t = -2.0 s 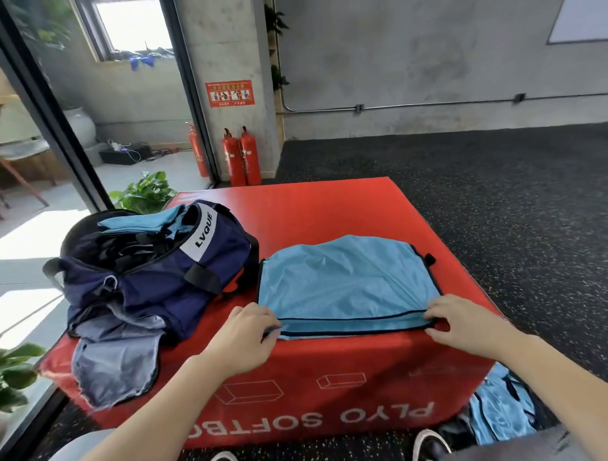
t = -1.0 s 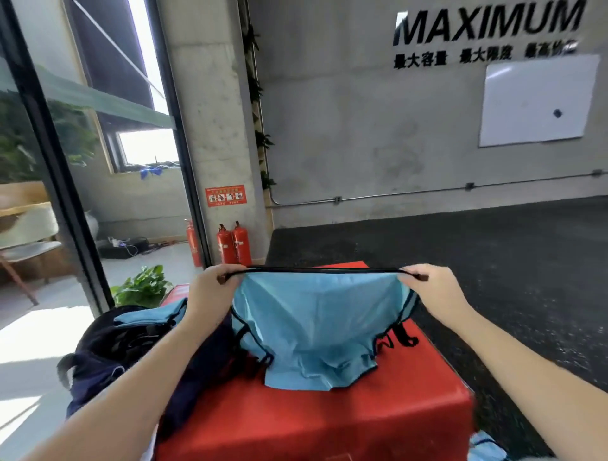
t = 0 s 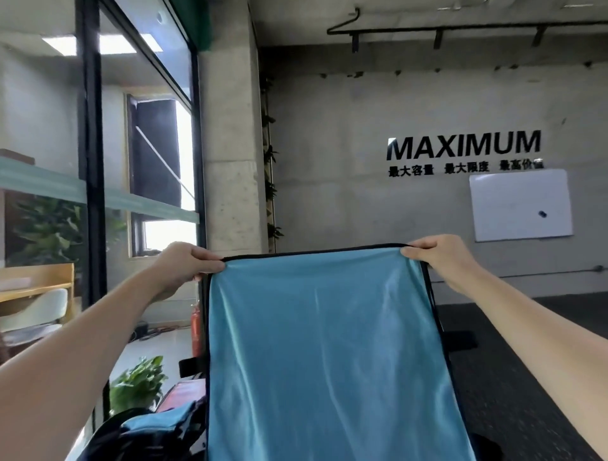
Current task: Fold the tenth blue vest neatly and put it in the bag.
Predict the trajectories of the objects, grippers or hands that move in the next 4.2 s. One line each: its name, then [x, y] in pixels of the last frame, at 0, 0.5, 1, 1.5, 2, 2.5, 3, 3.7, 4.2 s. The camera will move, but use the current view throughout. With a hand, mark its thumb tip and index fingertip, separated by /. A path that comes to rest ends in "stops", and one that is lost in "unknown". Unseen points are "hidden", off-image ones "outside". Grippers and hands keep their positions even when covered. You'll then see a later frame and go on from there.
light blue vest with black trim: [328, 371] [317, 411] [315, 371] [309, 312] outside outside outside outside outside
left hand: [221, 271]/[220, 267] [246, 339]/[255, 334] [272, 296]/[268, 297] [252, 301]/[252, 299] outside outside [269, 454]/[277, 453] outside [275, 452]/[276, 450]
right hand: [399, 252]/[401, 249] [375, 330]/[374, 328] [358, 292]/[360, 292] [366, 289]/[364, 288] outside [427, 450]/[424, 456] [399, 443]/[391, 438] outside [397, 448]/[396, 440]

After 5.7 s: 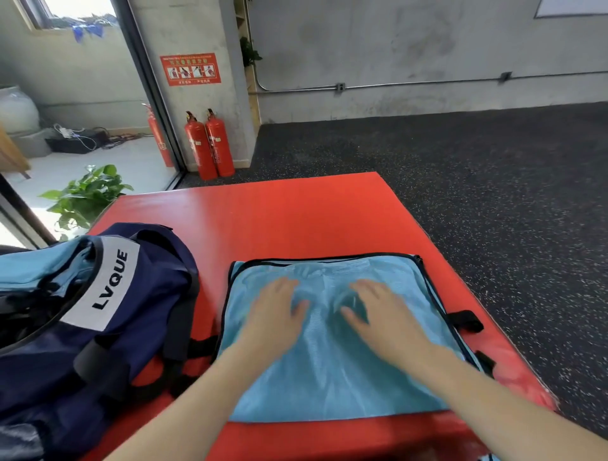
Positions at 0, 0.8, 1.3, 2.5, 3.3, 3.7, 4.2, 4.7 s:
light blue vest with black trim: [331, 337] [335, 340] [340, 328] [317, 325] [315, 340] [318, 356] [339, 420] [328, 362]
left hand: [304, 299]/[295, 280] [294, 416]/[274, 401] [288, 376]/[264, 344] [239, 392]/[246, 361] outside/[270, 416] outside/[250, 456] [236, 410]/[237, 416] [235, 315]/[225, 335]
right hand: [344, 306]/[351, 284] [411, 397]/[401, 342] [426, 392]/[416, 339] [259, 433]/[271, 429] [406, 448]/[400, 397] [415, 438]/[415, 432] [415, 376]/[417, 387] [365, 290]/[367, 293]

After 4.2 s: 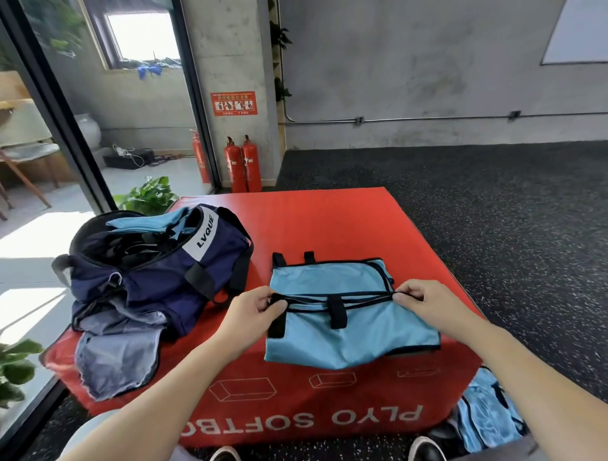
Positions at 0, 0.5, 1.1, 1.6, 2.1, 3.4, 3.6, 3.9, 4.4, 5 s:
light blue vest with black trim: [344, 317] [338, 296] [334, 304] [325, 299] [331, 306] [325, 301] [326, 299] [336, 295] [336, 285] [332, 298]
left hand: [282, 304]/[283, 307] [277, 264]/[272, 272] [280, 267]/[274, 263] [285, 253]/[277, 244] [291, 267]/[292, 266] [328, 259]/[315, 252] [345, 258]/[334, 250] [369, 265]/[364, 249] [333, 294]/[333, 281] [306, 345]/[309, 340]
right hand: [394, 299]/[394, 303] [366, 254]/[367, 256] [343, 259]/[345, 256] [316, 258]/[318, 235] [344, 268]/[338, 259] [368, 295]/[375, 294] [367, 303]/[375, 303] [368, 315]/[384, 316] [364, 336]/[362, 320] [368, 348]/[365, 345]

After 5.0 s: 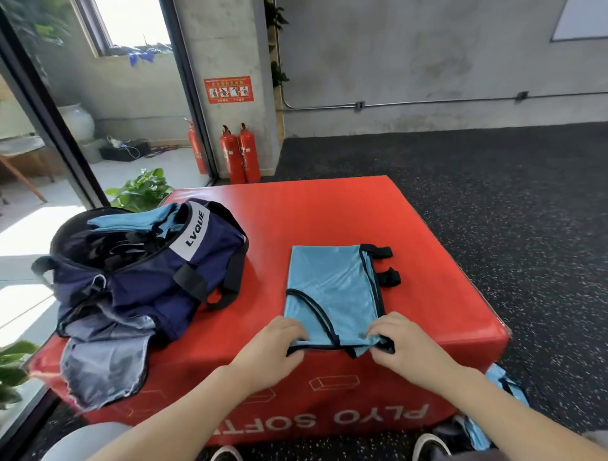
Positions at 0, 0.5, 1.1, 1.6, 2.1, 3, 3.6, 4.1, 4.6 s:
light blue vest with black trim: [333, 298] [344, 310] [344, 307] [343, 307] [334, 301] [324, 273] [323, 266] [328, 290] [328, 293]
left hand: [305, 349]/[309, 342] [307, 299]/[300, 308] [305, 280]/[296, 270] [299, 300]/[301, 286] [313, 289]/[318, 279] [309, 301]/[311, 303] [308, 285]/[307, 283] [305, 271]/[304, 266] [298, 271]/[306, 263]
right hand: [372, 351]/[369, 348] [383, 298]/[385, 302] [358, 277]/[362, 279] [354, 274]/[359, 277] [330, 308]/[347, 322] [332, 307]/[332, 303] [342, 299]/[346, 292] [348, 273]/[347, 273] [345, 272]/[348, 276]

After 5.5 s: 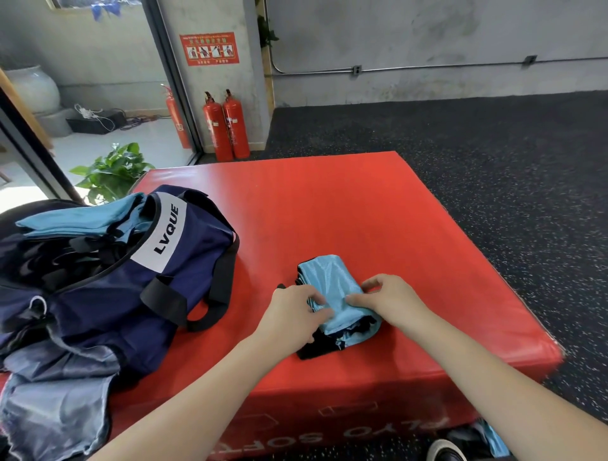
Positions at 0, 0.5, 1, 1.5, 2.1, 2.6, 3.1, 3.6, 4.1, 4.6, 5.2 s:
light blue vest with black trim: [336, 299] [341, 295] [321, 329] [204, 295] outside [76, 218] [59, 212] [59, 212] outside hidden hidden
navy LVQUE duffel bag: [106, 287] [106, 287] [106, 287] [106, 287] [106, 287] [106, 287] [104, 297] [80, 287] outside [22, 244] [70, 284]
left hand: [330, 308]/[326, 304] [326, 296]/[332, 281] [305, 317]/[312, 309] [186, 290]/[196, 274] [29, 279]/outside [71, 217]/[63, 214] [27, 193]/[33, 230] outside outside outside [40, 205]/[45, 181]
right hand: [345, 299]/[358, 291] [342, 302]/[337, 288] [326, 323]/[316, 310] [261, 266]/[281, 257] [94, 247]/[108, 247] [118, 209]/[141, 201] [110, 209]/[171, 219] [99, 167]/[169, 204] outside/[129, 68] [97, 57]/[154, 125] [141, 183]/[163, 178]

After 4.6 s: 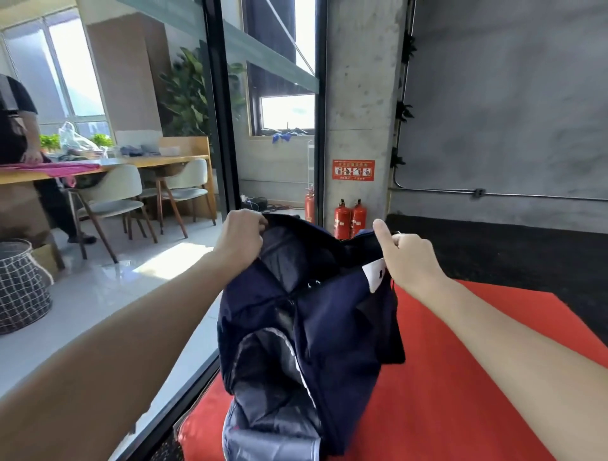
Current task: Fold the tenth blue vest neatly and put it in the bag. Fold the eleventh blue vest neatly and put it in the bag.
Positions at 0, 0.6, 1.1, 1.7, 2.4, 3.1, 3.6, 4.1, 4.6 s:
navy LVQUE duffel bag: [309, 328] [429, 460] hidden hidden hidden hidden hidden hidden hidden
left hand: [248, 230]/[262, 223] [305, 297]/[305, 280] outside outside outside outside unknown
right hand: [378, 220]/[397, 263] [394, 307]/[389, 299] outside outside outside outside unknown

